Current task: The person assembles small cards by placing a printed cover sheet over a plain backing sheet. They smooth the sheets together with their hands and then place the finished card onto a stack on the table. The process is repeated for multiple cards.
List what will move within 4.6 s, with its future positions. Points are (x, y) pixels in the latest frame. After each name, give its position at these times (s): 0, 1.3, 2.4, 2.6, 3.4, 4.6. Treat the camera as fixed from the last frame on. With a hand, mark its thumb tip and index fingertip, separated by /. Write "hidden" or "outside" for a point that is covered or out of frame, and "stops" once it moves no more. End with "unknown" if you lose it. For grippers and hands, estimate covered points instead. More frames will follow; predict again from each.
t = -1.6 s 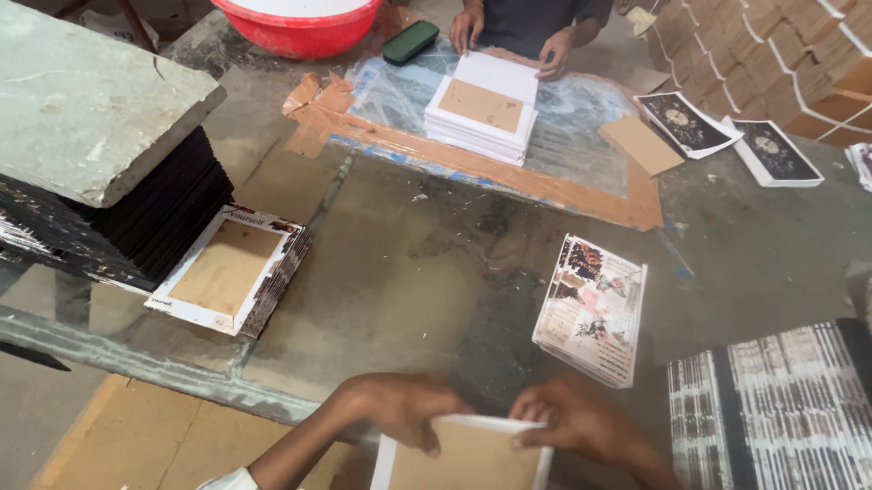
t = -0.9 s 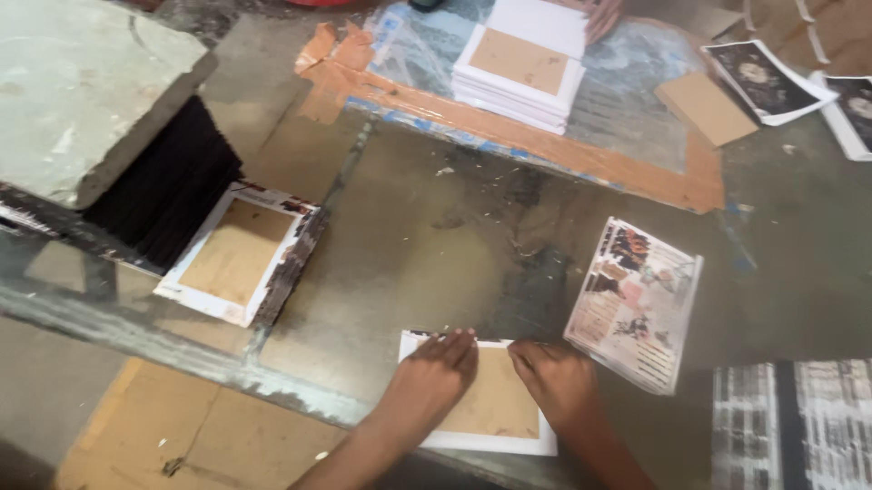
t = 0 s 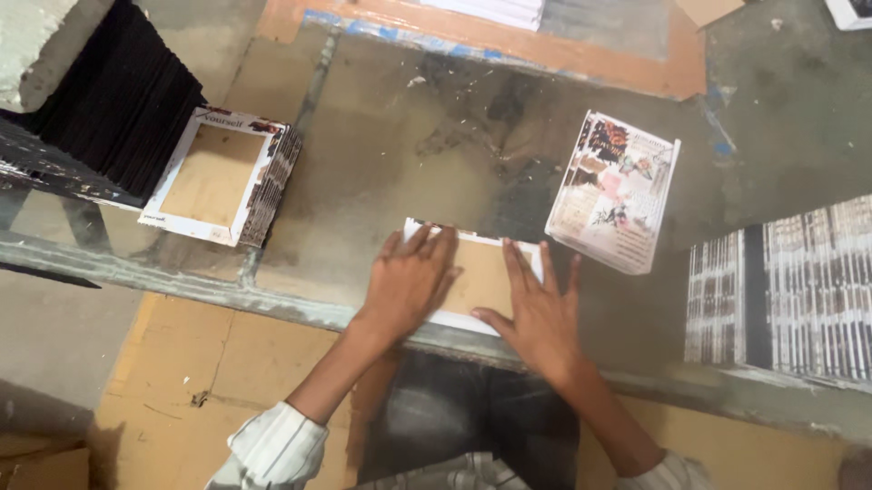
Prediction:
cardboard card with butterfly-print cover: (474, 278) (520, 354) (464, 268) (463, 271) (465, 270) (477, 298)
left hand: (465, 266)/(454, 217) (440, 310)/(484, 224) (440, 254)/(452, 232) (439, 261)/(452, 247) (443, 240)/(433, 219) (435, 215)/(450, 245)
right hand: (474, 306)/(513, 235) (555, 347)/(554, 320) (510, 254)/(488, 234) (496, 258)/(486, 243) (454, 301)/(461, 252) (529, 232)/(508, 244)

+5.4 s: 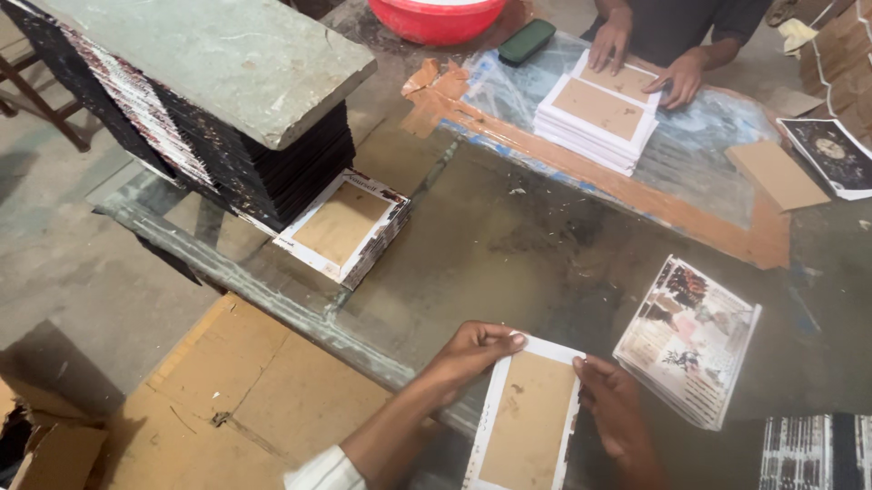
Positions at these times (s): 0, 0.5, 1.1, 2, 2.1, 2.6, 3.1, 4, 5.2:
cardboard card with butterfly-print cover: (526, 419) (509, 410) (505, 424) (508, 416) (499, 415) (509, 421) (515, 404) (552, 409) (523, 410)
left hand: (518, 340)/(526, 349) (498, 358)/(512, 328) (497, 387)/(519, 375) (580, 295)/(590, 274) (590, 344)/(603, 325) (555, 360)/(539, 345) (551, 346)/(530, 328) (537, 336)/(546, 365) (523, 339)/(531, 347)
right hand: (578, 363)/(566, 362) (547, 377)/(551, 358) (514, 414)/(525, 352) (515, 406)/(591, 351) (515, 408)/(598, 355) (507, 441)/(585, 358) (503, 439)/(584, 354) (574, 390)/(565, 374) (581, 374)/(568, 371)

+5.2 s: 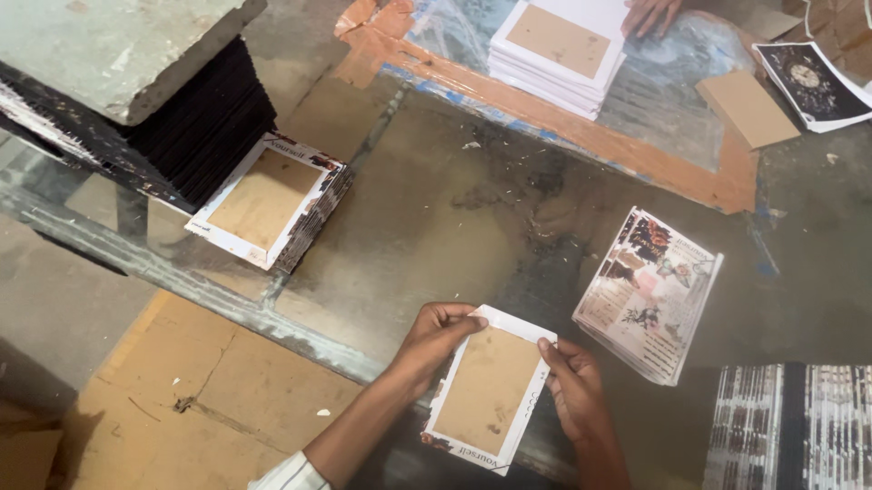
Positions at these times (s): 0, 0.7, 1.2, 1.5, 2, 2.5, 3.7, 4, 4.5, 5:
cardboard card with butterfly-print cover: (488, 389) (471, 409) (478, 403) (475, 404) (476, 409) (476, 404) (470, 404) (463, 402) (470, 415) (466, 394)
left hand: (483, 319)/(492, 326) (467, 375)/(490, 315) (473, 376)/(490, 342) (471, 372)/(488, 350) (482, 255)/(494, 246) (541, 350)/(557, 316) (566, 353)/(598, 322) (555, 336)/(578, 299) (526, 365)/(537, 342) (500, 357)/(472, 353)
right hand: (547, 344)/(534, 341) (511, 374)/(514, 361) (486, 402)/(501, 335) (487, 402)/(499, 345) (487, 408)/(495, 365) (487, 399)/(529, 352) (480, 397)/(570, 348) (477, 398)/(570, 351) (473, 412)/(560, 358) (480, 415)/(567, 355)

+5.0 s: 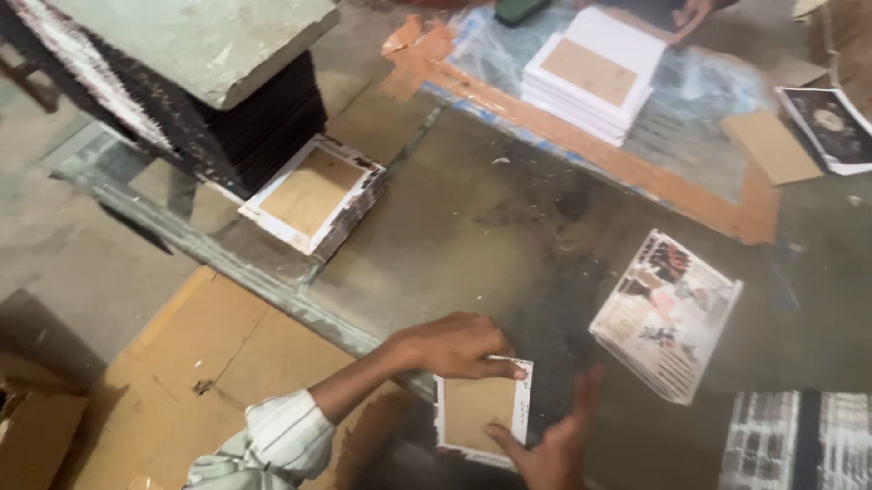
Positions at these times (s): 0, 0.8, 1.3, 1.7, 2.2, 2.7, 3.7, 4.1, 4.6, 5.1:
cardboard card with butterfly-print cover: (482, 410) (311, 201) stops
cardboard card with butterfly-print cover: (668, 313) (668, 313) (668, 313) (656, 302) (658, 306) (678, 339) (461, 445) (466, 395) (476, 364) (475, 359)
left hand: (521, 375)/(492, 370) (324, 280)/(294, 213) (345, 280)/(297, 227) (384, 323)/(348, 269) (385, 318)/(358, 269) (388, 314)/(365, 273) (454, 424)/(500, 409) (428, 352)/(468, 339) (445, 327)/(459, 309) (457, 331)/(472, 315)
right hand: (494, 433)/(584, 380) (538, 410)/(599, 381) (553, 415)/(589, 384) (606, 343)/(617, 331) (621, 335)/(628, 330) (724, 363)/(718, 360) (509, 443)/(513, 407) (509, 370)/(516, 359) (523, 338)/(515, 322) (492, 345)/(501, 318)

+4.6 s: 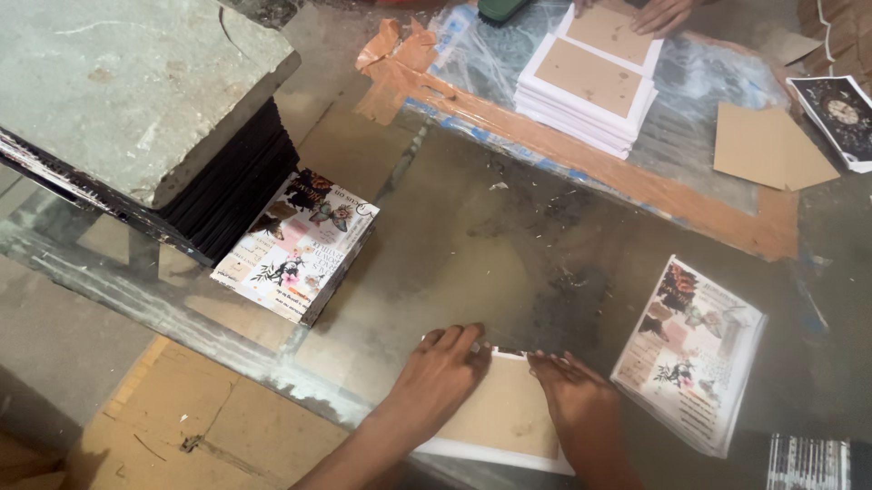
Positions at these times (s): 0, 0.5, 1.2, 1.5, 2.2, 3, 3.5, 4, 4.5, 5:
left hand: (462, 377)/(475, 356) (475, 379)/(489, 358) (520, 414)/(483, 336) (460, 381)/(424, 324) (452, 395)/(466, 336) (468, 391)/(487, 370) (469, 405)/(481, 383) (435, 381)/(425, 352) (475, 398)/(422, 333) (502, 385)/(463, 397)
right hand: (546, 378)/(535, 359) (513, 389)/(520, 356) (534, 413)/(574, 357) (519, 408)/(578, 354) (543, 432)/(533, 395) (542, 389)/(535, 365) (505, 398)/(507, 375) (524, 436)/(597, 384) (505, 438)/(540, 378) (533, 440)/(622, 399)

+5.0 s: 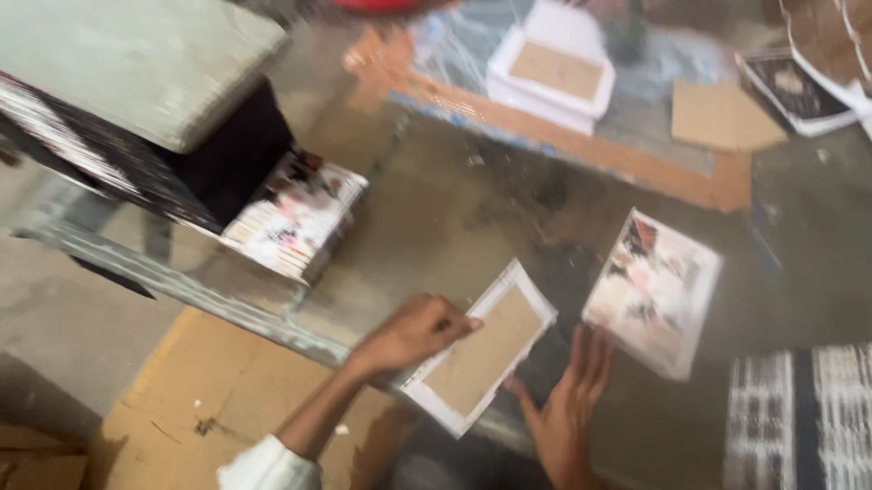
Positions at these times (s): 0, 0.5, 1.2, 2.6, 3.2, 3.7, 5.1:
cardboard card with butterfly-print cover: (480, 348) (491, 387) (470, 381) (473, 398) (472, 394) (477, 392) (503, 387)
left hand: (474, 325)/(440, 341) (453, 310)/(473, 336) (466, 307)/(479, 320) (468, 332)/(483, 332) (523, 310)/(530, 284) (557, 325)/(586, 310) (474, 313)/(493, 342)
right hand: (507, 379)/(582, 331) (538, 341)/(522, 329) (540, 341)/(532, 330) (488, 373)/(488, 332) (491, 365)/(520, 321) (495, 380)/(580, 330) (565, 340)/(539, 344)

